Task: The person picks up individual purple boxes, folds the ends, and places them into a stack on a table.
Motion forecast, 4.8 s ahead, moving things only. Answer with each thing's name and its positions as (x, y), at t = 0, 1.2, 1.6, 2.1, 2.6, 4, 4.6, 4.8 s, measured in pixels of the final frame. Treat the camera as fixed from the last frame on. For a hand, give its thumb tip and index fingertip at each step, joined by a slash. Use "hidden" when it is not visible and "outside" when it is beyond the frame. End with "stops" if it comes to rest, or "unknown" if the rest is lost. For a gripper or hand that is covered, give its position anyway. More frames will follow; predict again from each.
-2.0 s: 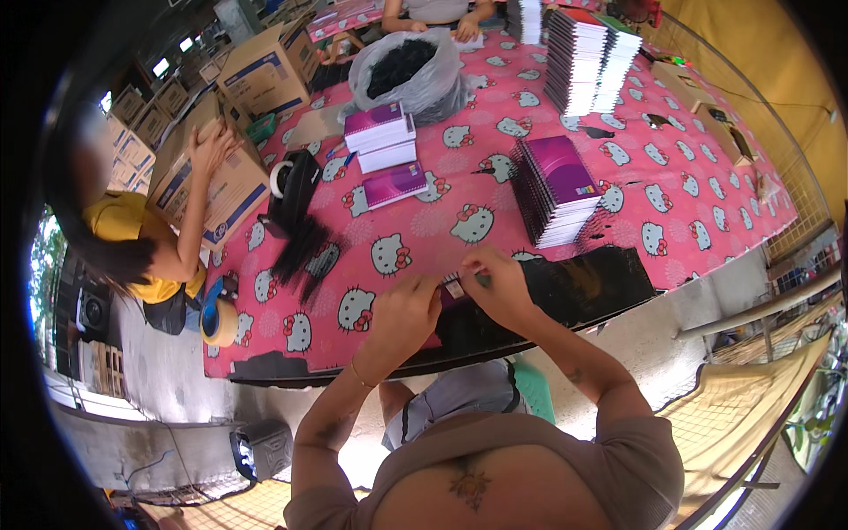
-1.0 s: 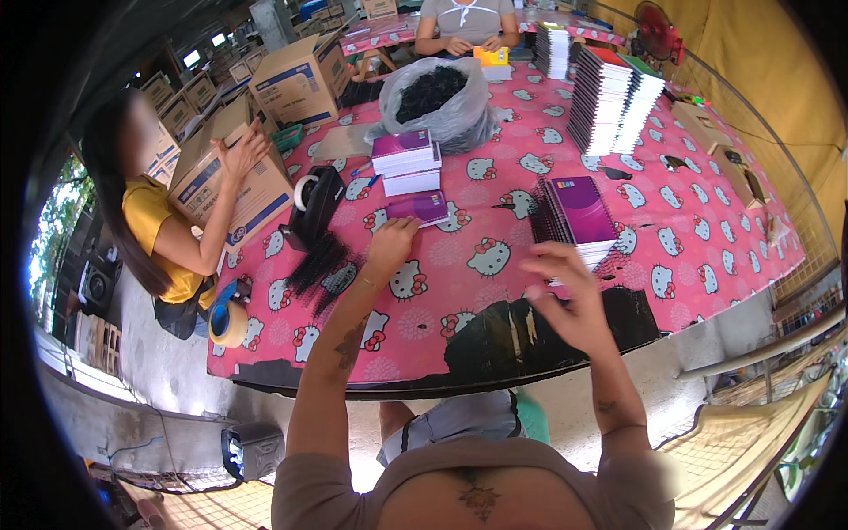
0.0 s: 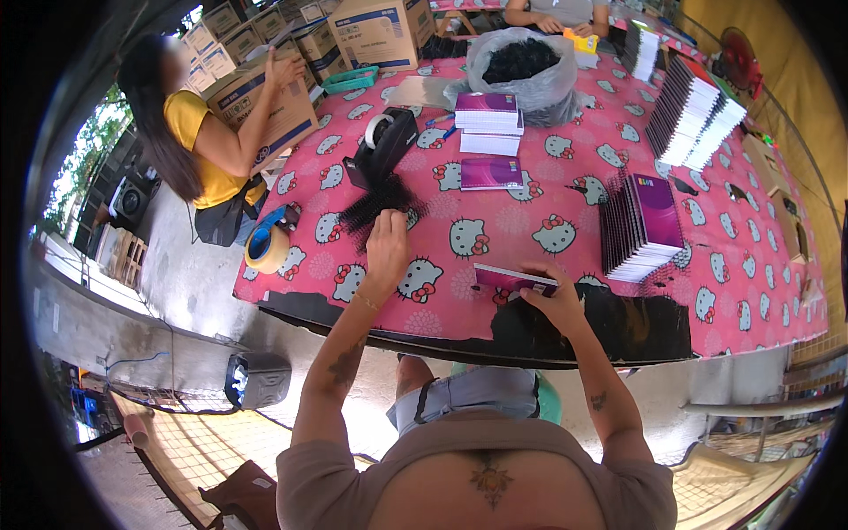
purple spiral notebook: (514, 280) (509, 282) (507, 284) (515, 283) (506, 279) (487, 288) (493, 291) (496, 291)
black spiral coil: (392, 212) (455, 265) (462, 265) (475, 248) (474, 251) (480, 276) (492, 281) (499, 281)
left hand: (407, 225)/(402, 224) (458, 271)/(458, 260) (471, 279)/(472, 263) (500, 298)/(487, 252) (502, 295)/(484, 244) (523, 314)/(506, 262) (513, 305)/(509, 280) (511, 297)/(509, 282)
right hand: (524, 290)/(523, 272) (519, 288)/(516, 274) (520, 292)/(516, 279) (519, 285)/(517, 275) (508, 289)/(506, 277) (502, 290)/(497, 276) (505, 298)/(501, 276) (514, 296)/(512, 274)

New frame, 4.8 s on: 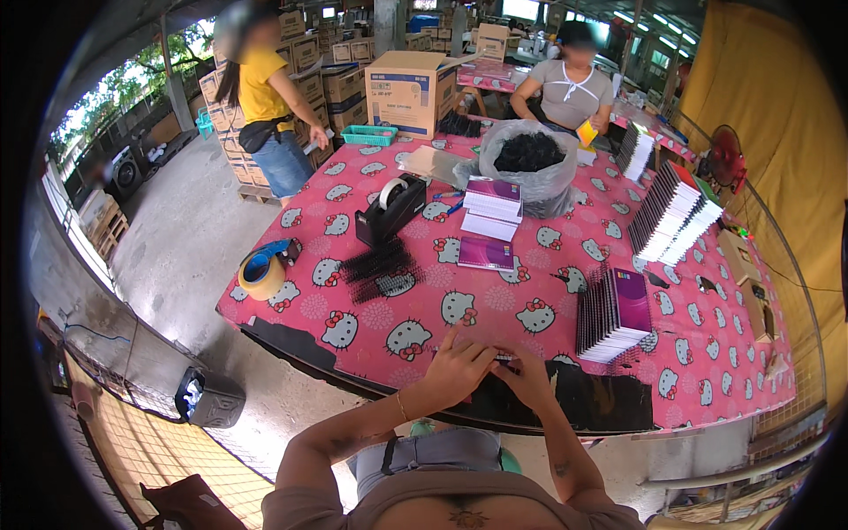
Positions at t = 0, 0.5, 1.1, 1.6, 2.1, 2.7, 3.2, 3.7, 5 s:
purple spiral notebook: (482, 358) (487, 363) (499, 361) (512, 361) (632, 302) stops
purple spiral notebook: (486, 253) (486, 253) (486, 253) (486, 253) (486, 253) (489, 251) (501, 351) (493, 348) (488, 350)
black spiral coil: (482, 350) (487, 356) (498, 355) (510, 352) (610, 300) hidden hidden hidden hidden
black spiral coil: hidden hidden hidden hidden hidden hidden hidden (401, 276) (451, 326)
left hand: (493, 365)/(492, 352) (490, 364)/(490, 356) (489, 358)/(484, 354) (501, 357)/(509, 347) (604, 314)/(624, 307) (479, 274)/(494, 262) (457, 335)/(455, 306) (413, 294)/(411, 278) (457, 336)/(456, 324)
right hand: (494, 366)/(494, 346) (497, 369)/(497, 355) (509, 363)/(504, 358) (526, 360)/(537, 346) (623, 337)/(648, 307) (571, 366)/(581, 348) (508, 358)/(513, 346) (497, 354)/(500, 344) (495, 355)/(494, 344)

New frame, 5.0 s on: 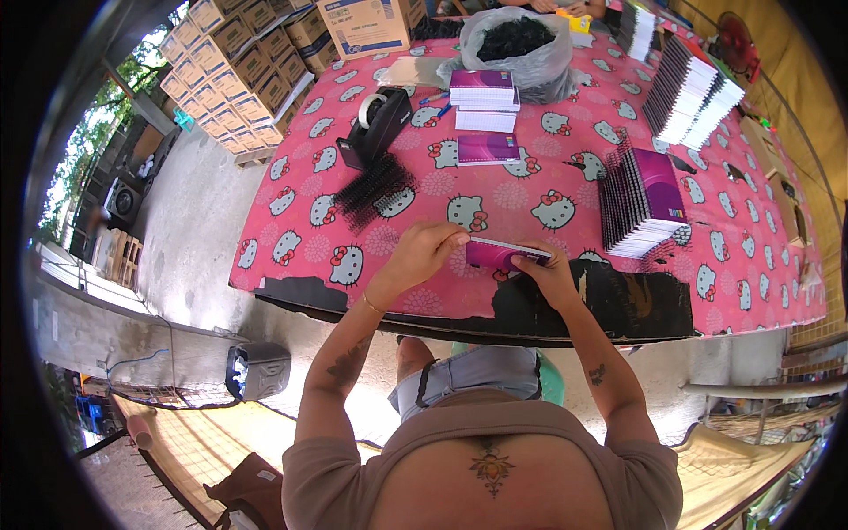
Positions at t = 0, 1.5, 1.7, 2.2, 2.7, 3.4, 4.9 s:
purple spiral notebook: (506, 256) (508, 260) (495, 258) (489, 264) (515, 269) (572, 247) (664, 183)
purple spiral notebook: (488, 148) (488, 148) (488, 148) (488, 148) (488, 148) (488, 148) (501, 299)
black spiral coil: (458, 236) (491, 249) (489, 244) (486, 253) (514, 259) (569, 241) hidden
left hand: (467, 245)/(464, 232) (513, 287)/(506, 231) (514, 304)/(512, 257) (514, 296)/(511, 252) (515, 269)/(515, 258) (559, 252)/(561, 231) (491, 338)/(499, 299)
right hand: (514, 260)/(512, 248) (502, 261)/(497, 241) (502, 264)/(498, 249) (503, 272)/(498, 255) (532, 274)/(528, 257) (570, 256)/(590, 219) (511, 343)/(499, 319)

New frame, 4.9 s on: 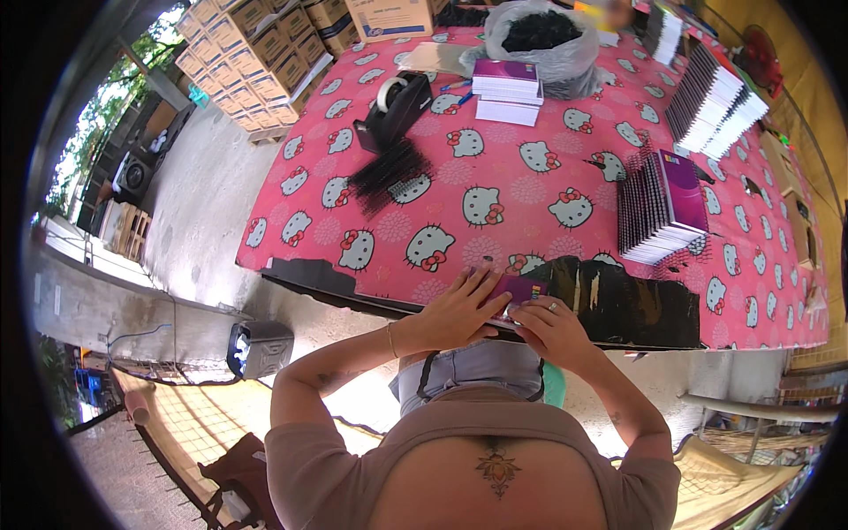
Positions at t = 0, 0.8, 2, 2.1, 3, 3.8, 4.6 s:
purple spiral notebook: (510, 294) (516, 268) (515, 256) (516, 255) (518, 261) (517, 263) (513, 266)
black spiral coil: hidden hidden (460, 242) (460, 240) (473, 228) (484, 240) (493, 255)
left hand: (498, 334)/(508, 295) (499, 270)/(502, 249) (462, 249)/(464, 237) (462, 245)/(463, 234) (500, 267)/(482, 213) (509, 269)/(486, 206) (508, 279)/(509, 231)
right hand: (518, 340)/(508, 315) (523, 272)/(535, 253) (524, 265)/(523, 251) (524, 264)/(523, 252) (525, 268)/(526, 259) (516, 271)/(515, 261) (517, 269)/(514, 252)

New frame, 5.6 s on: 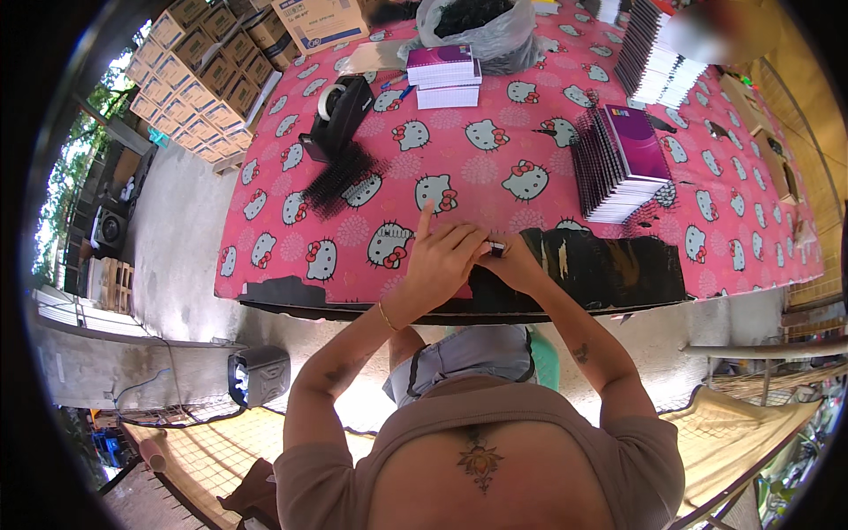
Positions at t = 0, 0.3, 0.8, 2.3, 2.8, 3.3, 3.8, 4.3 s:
purple spiral notebook: (469, 249) (461, 254) (484, 250) (635, 140) stops
purple spiral notebook: (439, 56) (439, 56) (439, 56) (439, 56) (439, 56) (443, 61) (469, 110) (464, 109)
stack of unbound purple notebooks: (445, 79) (445, 79) (445, 79) (445, 79) (445, 79) (447, 83) (473, 138) (468, 135)
black spiral coil: (443, 238) (455, 243) (484, 239) (606, 142) hidden hidden hidden hidden
left hand: (485, 271)/(480, 227) (496, 267)/(493, 229) (485, 249)/(485, 236) (604, 126)/(599, 104) (501, 86)/(474, 84) (408, 57)/(427, 66) (441, 120)/(424, 116) (465, 133)/(467, 121)
right hand: (474, 258)/(472, 250) (473, 257)/(471, 245) (507, 247)/(502, 235) (681, 141)/(662, 128) (667, 133)/(685, 108) (489, 53)/(471, 65) (496, 119)/(498, 121) (524, 155)/(536, 136)

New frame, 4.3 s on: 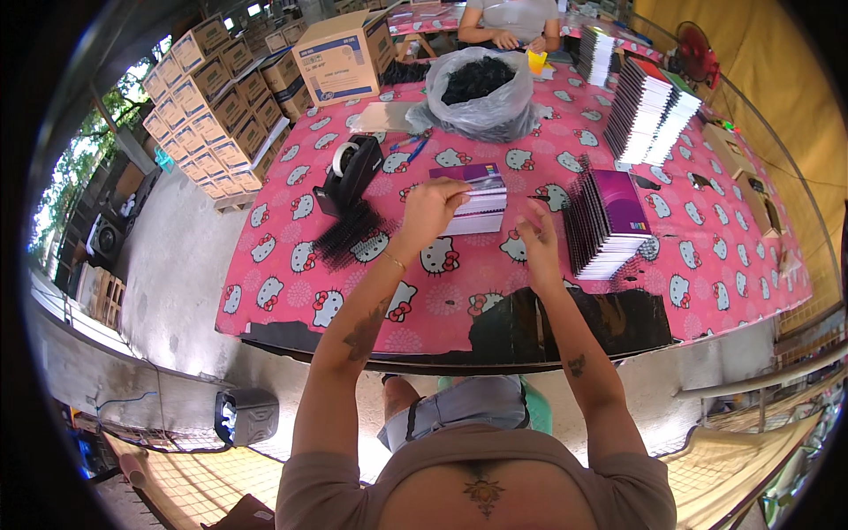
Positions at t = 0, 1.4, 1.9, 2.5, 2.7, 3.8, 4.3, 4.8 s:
purple spiral notebook: (465, 178) (474, 294) (472, 294) (472, 293) (472, 294) (465, 309) (463, 314) (460, 298)
black spiral coil: hidden (352, 242) (414, 288) (418, 284) (418, 280) (423, 291) (434, 301) (439, 280)
left hand: (465, 200)/(467, 188) (379, 255)/(365, 235) (412, 291)/(413, 281) (420, 289)/(414, 293) (419, 281)/(412, 293) (458, 304)/(430, 258) (470, 313)/(443, 263) (473, 334)/(454, 287)
right hand: (518, 220)/(528, 202) (481, 299)/(476, 286) (481, 299)/(474, 286) (481, 298)/(474, 285) (480, 298)/(474, 285) (469, 308)/(465, 294) (464, 315)/(460, 306) (466, 307)/(460, 297)

